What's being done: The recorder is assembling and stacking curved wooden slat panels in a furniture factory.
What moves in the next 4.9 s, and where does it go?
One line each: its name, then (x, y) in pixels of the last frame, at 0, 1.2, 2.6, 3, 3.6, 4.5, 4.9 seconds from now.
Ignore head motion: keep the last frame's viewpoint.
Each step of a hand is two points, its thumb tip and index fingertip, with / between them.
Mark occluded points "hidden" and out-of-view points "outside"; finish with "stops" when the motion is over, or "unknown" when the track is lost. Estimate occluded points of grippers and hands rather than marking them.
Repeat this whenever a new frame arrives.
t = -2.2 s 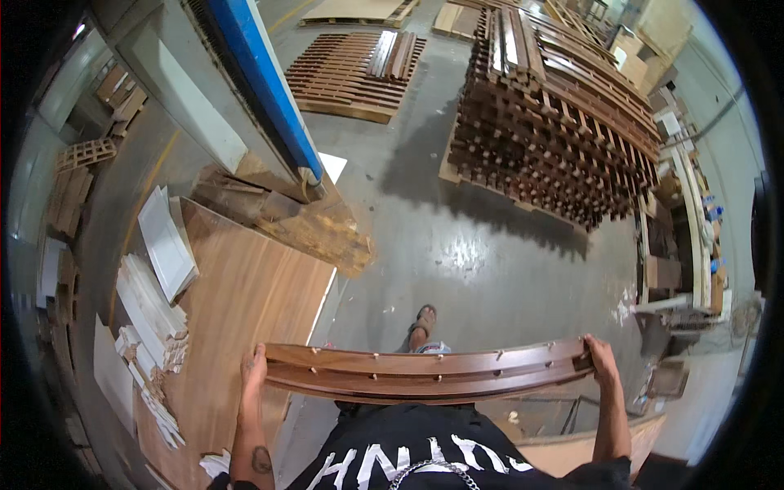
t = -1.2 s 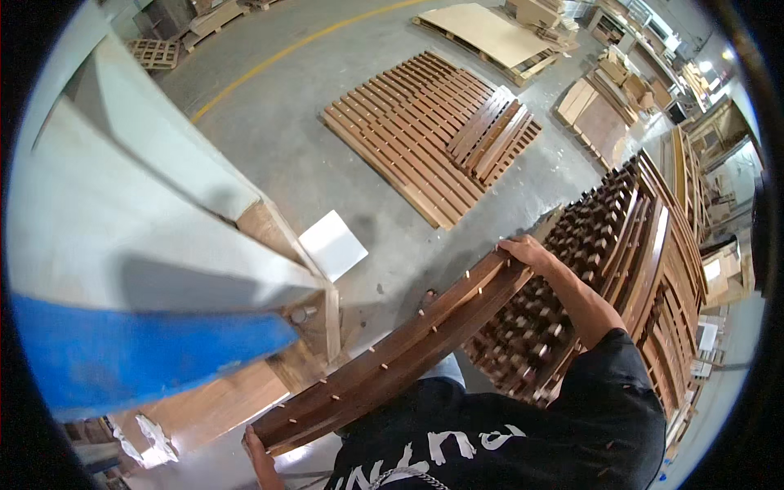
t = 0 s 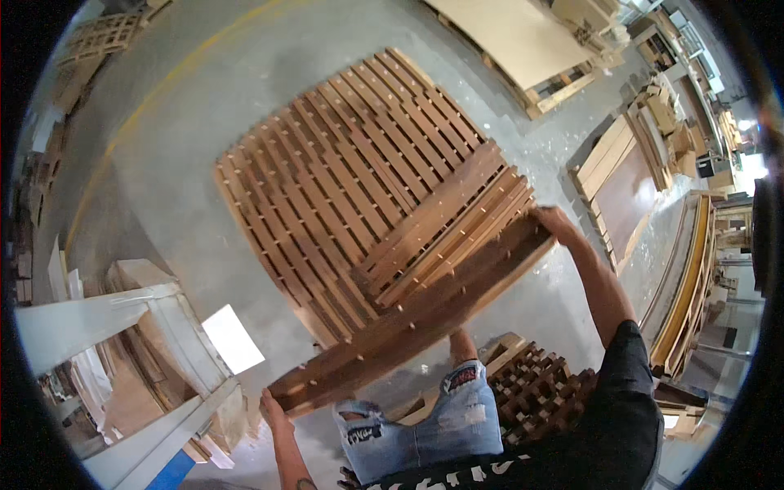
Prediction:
bundle of brown wooden slats with dowels: (423, 321) (461, 240) stops
left hand: (262, 388)/(265, 395) (343, 338)/(338, 339) unknown
right hand: (532, 210)/(529, 216) (487, 211)/(497, 197) (236, 265)/(245, 271) (175, 168)/(182, 175) (227, 33)/(228, 43) outside outside

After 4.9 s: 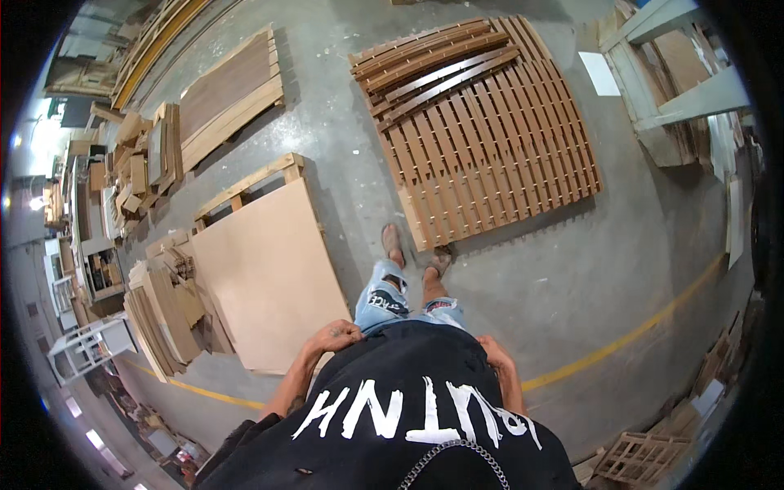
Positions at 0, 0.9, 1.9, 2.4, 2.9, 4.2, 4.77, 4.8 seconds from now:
brown wooden slat with dowels: hidden hidden (464, 95) (489, 206) (473, 227) (491, 222) stops
left hand: (362, 336)/(352, 343) (392, 199)/(388, 202) (414, 119)/(408, 118) (407, 245)/(398, 234) (422, 251)/(409, 250) (410, 250)/(409, 249) stops
right hand: (469, 347)/(467, 353) (486, 251)/(484, 254) (469, 222)/(459, 213) (518, 210)/(510, 193) (502, 207)/(513, 203) (508, 211)/(512, 209) (517, 218)/(520, 215) (520, 218)/(523, 215)

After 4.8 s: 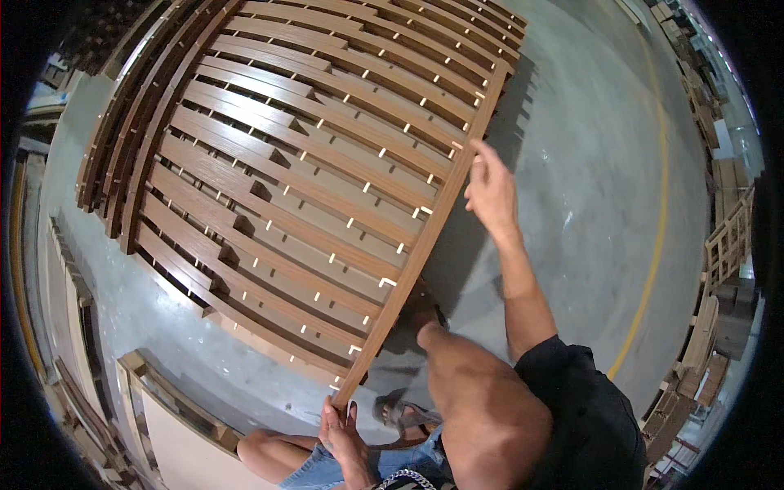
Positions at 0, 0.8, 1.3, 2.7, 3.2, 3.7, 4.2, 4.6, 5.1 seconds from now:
right hand: (475, 162)/(473, 153) (462, 198)/(470, 175) (460, 195)/(470, 184) (450, 234)/(460, 210) (451, 233)/(458, 213) (435, 261)/(442, 249) (425, 295)/(434, 272) (415, 292)/(425, 284) (419, 295)/(426, 285)

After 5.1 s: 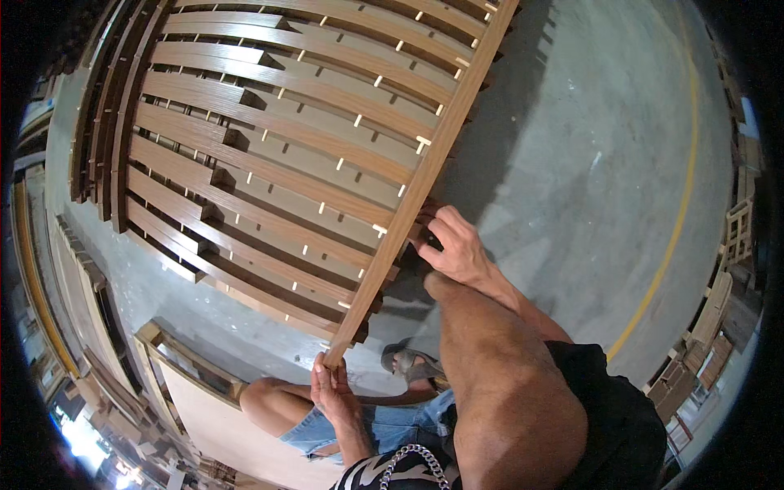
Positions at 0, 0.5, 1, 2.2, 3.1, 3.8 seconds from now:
brown wooden slat with dowels: (439, 149) (443, 147) (456, 143) (414, 221) (418, 200) (443, 168)
left hand: (317, 367)/(322, 354) (322, 367)/(329, 352) (332, 363)/(340, 349) (349, 362)/(355, 344) (335, 370)/(342, 351) (334, 371)/(341, 350)
right hand: (425, 243)/(432, 231) (448, 132)/(483, 105) (461, 114)/(497, 85) (462, 100)/(471, 76) (441, 116)/(452, 89) (451, 117)/(466, 78)

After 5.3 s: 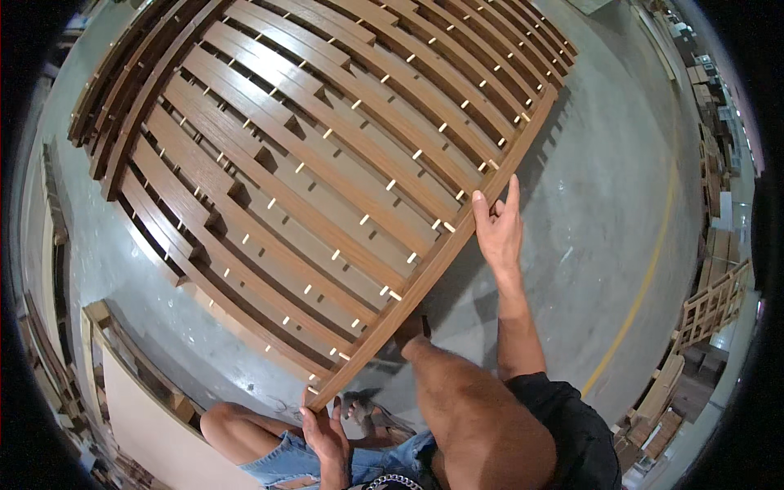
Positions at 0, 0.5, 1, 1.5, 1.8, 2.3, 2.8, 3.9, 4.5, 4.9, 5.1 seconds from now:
brown wooden slat with dowels: (463, 233) (457, 232) (440, 232) (443, 230) (444, 234) (445, 231) (477, 188) stops
brown wooden slat with dowels: hidden hidden hidden hidden hidden hidden hidden outside (520, 84) (506, 90) (496, 93)
left hand: (299, 412)/(308, 388) (295, 410)/(303, 387) (294, 404)/(310, 386) (295, 408)/(303, 387) (297, 409)/(304, 389) (294, 412)/(302, 391) (139, 274)/(129, 261) (156, 286)/(172, 271) (381, 225)/(390, 178) (401, 226)/(406, 173) (416, 208)/(409, 179)
right hand: (480, 195)/(514, 178) (476, 200)/(512, 185) (468, 196)/(483, 211) (469, 196)/(481, 216) (473, 198)/(484, 219) (473, 198)/(485, 220) (517, 211)/(527, 204) (552, 301)/(562, 291) (575, 34)/(554, 36) (542, 39)/(543, 40) (541, 34)/(538, 36)

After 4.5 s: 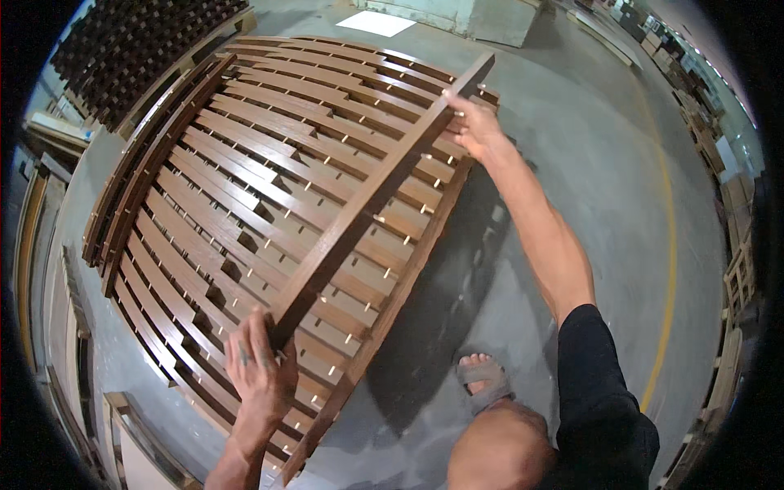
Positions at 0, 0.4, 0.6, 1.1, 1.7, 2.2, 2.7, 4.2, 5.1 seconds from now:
brown wooden slat with dowels: (386, 181) (402, 185) (400, 190) (410, 193) (402, 205) (405, 209) (403, 213) (421, 184) (431, 171)
left hand: (281, 343)/(260, 309) (317, 341)/(302, 298) (332, 323)/(318, 299) (337, 327)/(331, 304) (332, 349)/(326, 330) (330, 358)/(326, 320) (378, 362)/(329, 319) (323, 357)/(313, 344) (324, 372)/(306, 360)
right hand: (457, 87)/(447, 99) (444, 107)/(453, 105) (449, 101)/(450, 103) (470, 108)/(455, 90) (470, 122)/(446, 111) (469, 119)/(449, 110) (469, 119)/(448, 109) (461, 125)/(448, 120) (493, 73)/(491, 86)

